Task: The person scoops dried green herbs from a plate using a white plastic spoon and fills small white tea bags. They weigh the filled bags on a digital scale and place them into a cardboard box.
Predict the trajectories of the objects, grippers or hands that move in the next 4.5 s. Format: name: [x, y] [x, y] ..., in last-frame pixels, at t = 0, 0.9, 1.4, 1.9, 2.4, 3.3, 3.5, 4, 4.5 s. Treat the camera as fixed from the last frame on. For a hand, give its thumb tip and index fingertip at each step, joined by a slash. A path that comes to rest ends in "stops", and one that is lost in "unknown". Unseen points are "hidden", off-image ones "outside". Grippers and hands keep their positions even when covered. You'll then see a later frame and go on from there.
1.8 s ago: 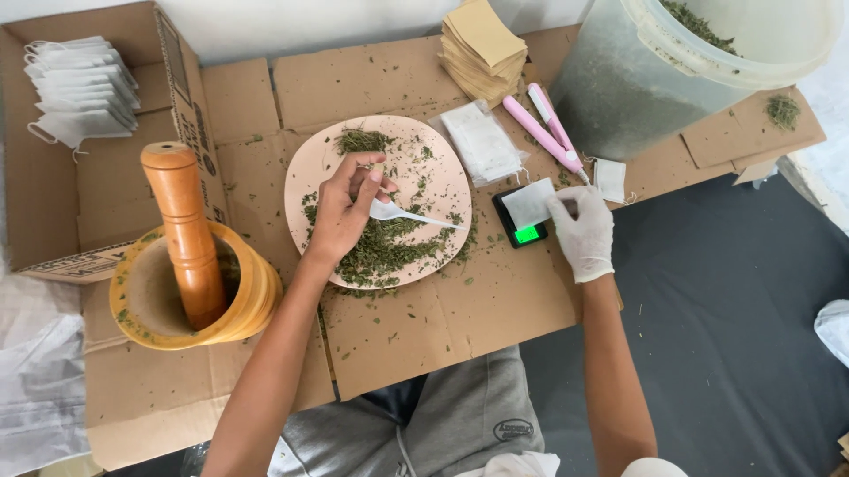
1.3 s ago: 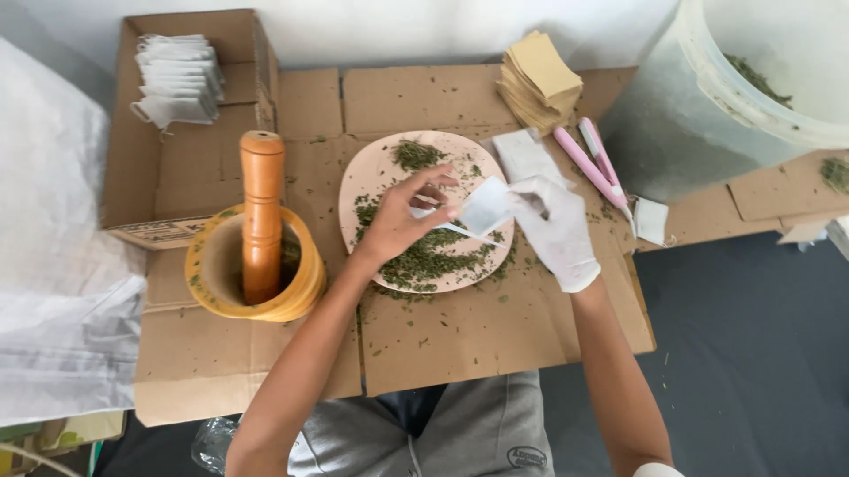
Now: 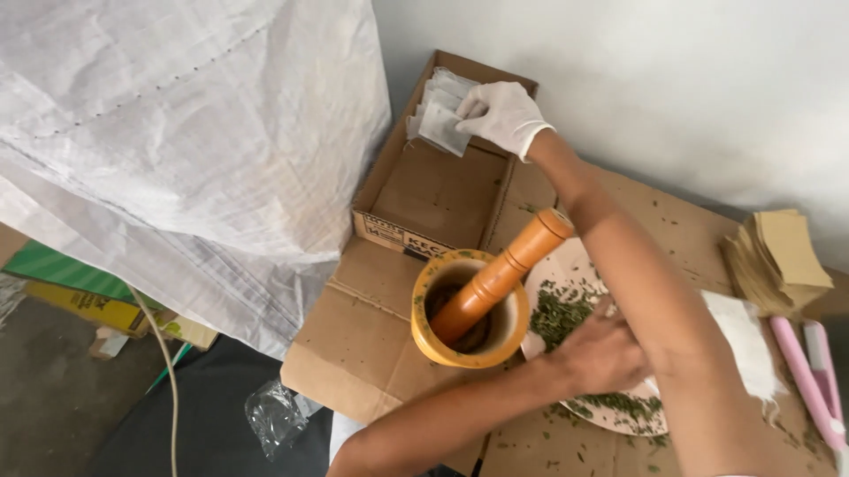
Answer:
left hand: [639, 354]/[652, 351] [646, 368]/[647, 369] [646, 371]/[645, 372] [644, 374]/[640, 373] [647, 373]/[639, 372] [650, 362]/[655, 351] [654, 353]/[661, 334] [673, 354]/[687, 345] [674, 343]/[682, 330]
right hand: [457, 128]/[460, 123] [457, 135]/[471, 116] [449, 135]/[473, 121] [445, 122]/[469, 124] [449, 111]/[460, 107] [579, 149]/[581, 148] [669, 301]/[671, 292] [760, 387]/[764, 375] [814, 433]/[827, 411]

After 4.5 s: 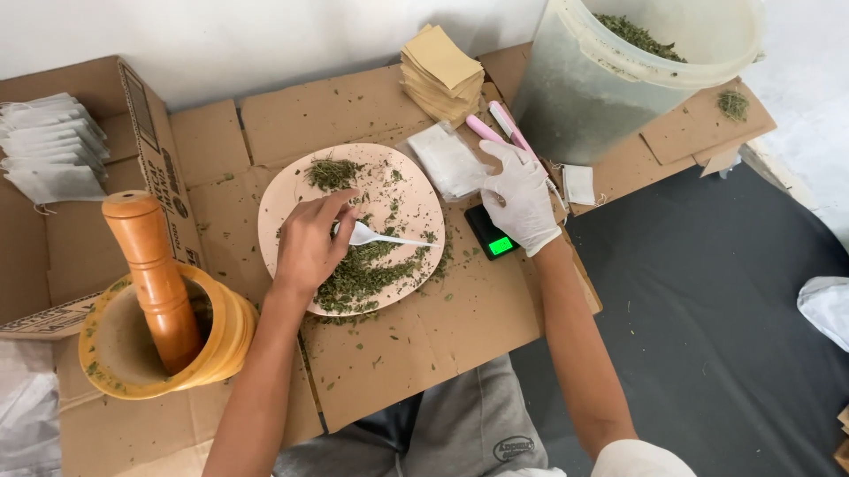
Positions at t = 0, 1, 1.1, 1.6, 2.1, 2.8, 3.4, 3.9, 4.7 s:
white drawstring tea bag: [448, 159] [507, 161] [515, 156] [350, 198] [340, 205] [339, 243] [347, 192] [353, 197] [347, 216]
left hand: [355, 209]/[356, 193] [351, 211]/[353, 195] [352, 212]/[353, 195] [336, 206]/[339, 199] [343, 212]/[335, 210] [343, 206]/[347, 216] [307, 184]/[330, 185] [355, 212]/[338, 178] [362, 227]/[352, 190]
right hand: [486, 187]/[476, 167] [526, 159]/[519, 166] [541, 154]/[529, 166] [365, 183]/[366, 189] [353, 212]/[345, 200] [340, 245]/[334, 229] [362, 202]/[360, 200] [372, 187]/[361, 196] [359, 208]/[348, 166]

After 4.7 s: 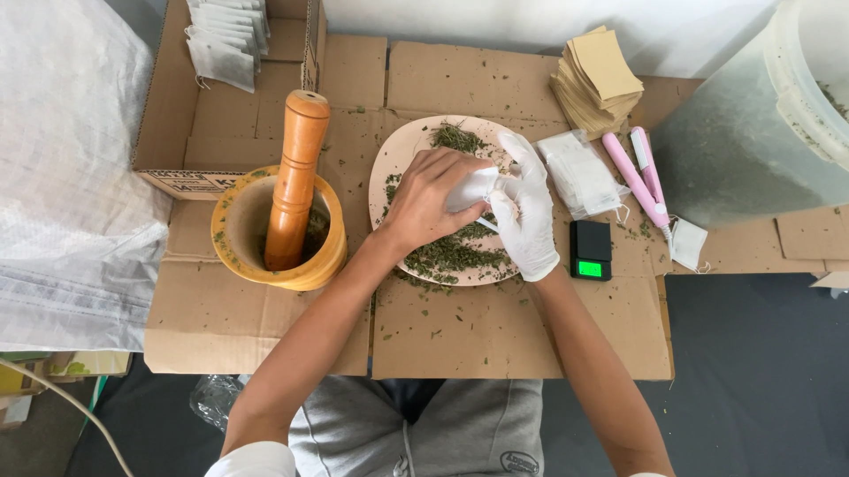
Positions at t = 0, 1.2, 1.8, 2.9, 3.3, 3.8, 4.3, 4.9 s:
white drawstring tea bag: [472, 188] [441, 153] [443, 154] [444, 154] [443, 153] [448, 155] [471, 179] [474, 185]
white plastic spoon: [486, 223] [472, 215] [491, 207] [482, 213] [492, 190] [508, 190] [569, 180] [531, 196]
left hand: [484, 204]/[493, 166] [453, 159]/[448, 130] [454, 160]/[448, 132] [456, 160]/[449, 131] [455, 158]/[448, 129] [461, 165]/[451, 127] [478, 199]/[483, 151] [484, 202]/[489, 160]
right hand: [496, 184]/[503, 142] [483, 226]/[482, 209] [507, 198]/[503, 190] [497, 197]/[491, 200] [513, 189]/[507, 198] [536, 177]/[526, 181] [613, 176]/[603, 175] [549, 214]/[547, 208]

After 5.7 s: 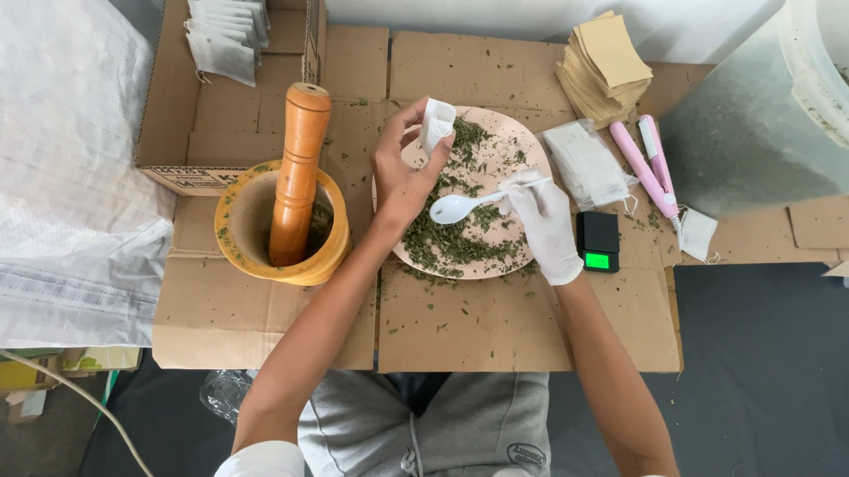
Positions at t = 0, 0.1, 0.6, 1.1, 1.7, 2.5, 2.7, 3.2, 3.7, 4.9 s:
white drawstring tea bag: [436, 126] [438, 127] [439, 127] [448, 135] [484, 183] [457, 152] [436, 134] [434, 131] [435, 132] [479, 178]
white plastic spoon: [484, 200] [467, 208] [533, 201] [516, 185] [572, 178] [551, 174] [481, 192] [479, 199] [480, 196] [546, 189]
left hand: [451, 138]/[425, 99] [453, 139]/[427, 100] [452, 138]/[427, 99] [459, 150]/[440, 105] [492, 201]/[497, 158] [471, 166]/[460, 119] [449, 145]/[427, 100] [448, 143]/[428, 100] [448, 145]/[427, 103] [488, 190]/[494, 152]
right hand: [511, 188]/[502, 188] [491, 195]/[478, 193] [553, 177]/[546, 182] [540, 169]/[534, 173] [621, 167]/[603, 171] [588, 173]/[572, 173] [501, 183]/[490, 186] [495, 188]/[487, 186] [499, 183]/[491, 191] [569, 190]/[559, 192]

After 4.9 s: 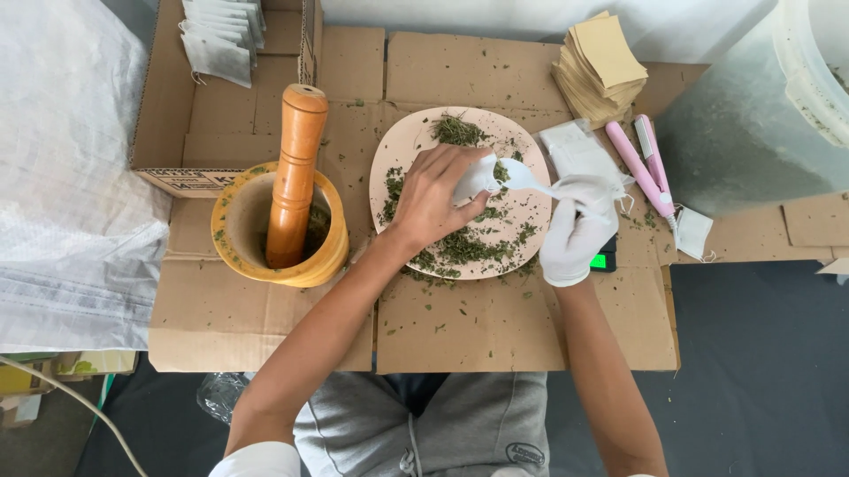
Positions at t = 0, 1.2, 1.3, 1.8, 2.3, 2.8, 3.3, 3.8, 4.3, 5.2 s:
white drawstring tea bag: [476, 178] [437, 132] [436, 132] [433, 127] [434, 129] [464, 158] [472, 175] [476, 181] [470, 173] [436, 135]
white plastic spoon: [543, 188] [504, 207] [494, 208] [488, 164] [466, 193] [555, 145] [558, 151] [535, 171] [540, 170] [520, 175]
left hand: [485, 189]/[490, 152] [449, 145]/[430, 103] [449, 144]/[429, 103] [444, 139]/[426, 98] [448, 141]/[428, 100] [475, 176]/[469, 132] [485, 187]/[486, 147] [486, 194]/[490, 155] [488, 192]/[486, 144] [454, 144]/[429, 104]
right hand: [566, 190]/[556, 192] [517, 188]/[508, 194] [507, 190]/[499, 196] [507, 161]/[506, 153] [480, 175]/[469, 178] [582, 128]/[571, 128] [590, 132]/[574, 139] [543, 155]/[541, 159] [555, 171]/[553, 172] [523, 149]/[517, 161]

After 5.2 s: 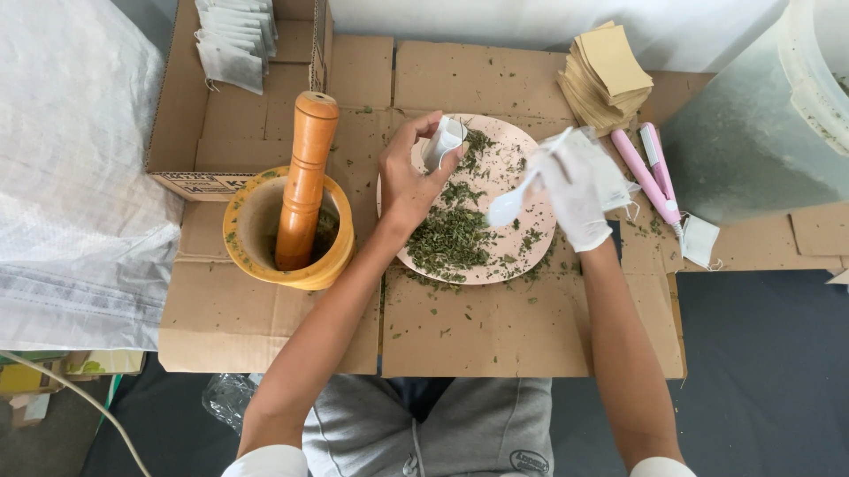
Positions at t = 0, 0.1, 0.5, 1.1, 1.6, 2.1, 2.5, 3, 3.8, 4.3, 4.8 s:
white drawstring tea bag: [444, 142] [444, 142] [445, 143] [466, 163] [478, 181] [477, 181] [470, 168] [473, 171] [469, 170] [445, 147] [445, 147]
white plastic spoon: [527, 182] [542, 180] [479, 197] [558, 161] [557, 163] [540, 180] [544, 175] [529, 160] [536, 155] [493, 186] [523, 200]
left hand: [462, 151]/[438, 111] [464, 151]/[438, 113] [465, 150]/[437, 112] [478, 178]/[467, 127] [489, 197]/[490, 156] [486, 196]/[487, 156] [480, 184]/[477, 144] [477, 183]/[481, 149] [478, 180]/[480, 149] [461, 154]/[442, 117] [467, 157]/[441, 119]
right hand: [530, 155]/[524, 167] [544, 146]/[548, 156] [486, 176]/[485, 184] [583, 138]/[574, 138] [591, 149]/[570, 160] [555, 174]/[550, 179] [568, 176]/[563, 170] [512, 171]/[506, 152] [515, 160]/[520, 152] [504, 164]/[502, 163] [525, 162]/[528, 179]

